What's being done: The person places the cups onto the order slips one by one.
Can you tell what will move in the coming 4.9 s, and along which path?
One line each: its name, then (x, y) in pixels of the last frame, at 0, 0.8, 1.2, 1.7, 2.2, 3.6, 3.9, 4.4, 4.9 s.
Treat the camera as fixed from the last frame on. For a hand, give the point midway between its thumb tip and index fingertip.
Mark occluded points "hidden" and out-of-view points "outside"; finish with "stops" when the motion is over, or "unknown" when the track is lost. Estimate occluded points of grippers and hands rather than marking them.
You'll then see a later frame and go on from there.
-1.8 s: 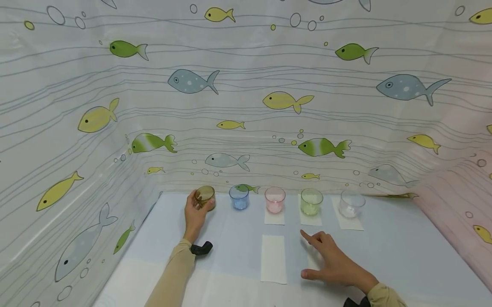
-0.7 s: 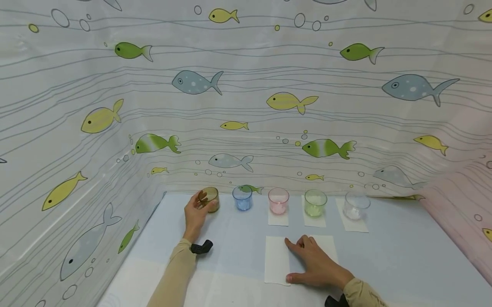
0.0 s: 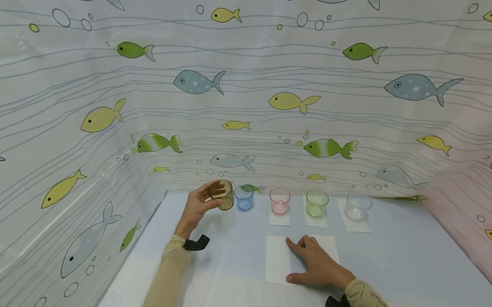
amber glass cup: (222, 194) (260, 216) (277, 235) (280, 245) stops
left hand: (216, 192) (255, 215) (273, 233) (276, 244) (275, 247) (267, 239) (241, 214) (229, 206) (233, 199)

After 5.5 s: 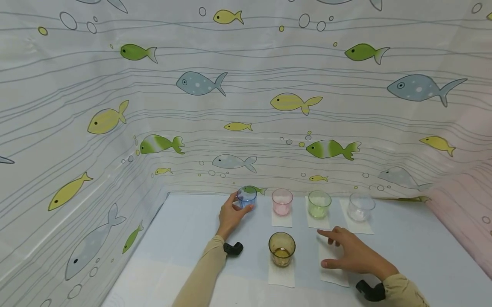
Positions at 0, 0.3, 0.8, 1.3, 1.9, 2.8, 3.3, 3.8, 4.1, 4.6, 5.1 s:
blue glass cup: (247, 198) (247, 198) (247, 199) (247, 199) (245, 197) (278, 197) (305, 217) (330, 236) (339, 244) (339, 249) (333, 251)
left hand: (242, 199) (242, 199) (242, 197) (244, 196) (241, 194) (274, 196) (303, 215) (328, 234) (336, 241) (338, 247) (332, 250)
right hand: (315, 249) (330, 254) (336, 263) (335, 263) (334, 261) (335, 262) (335, 262) (336, 265) stops

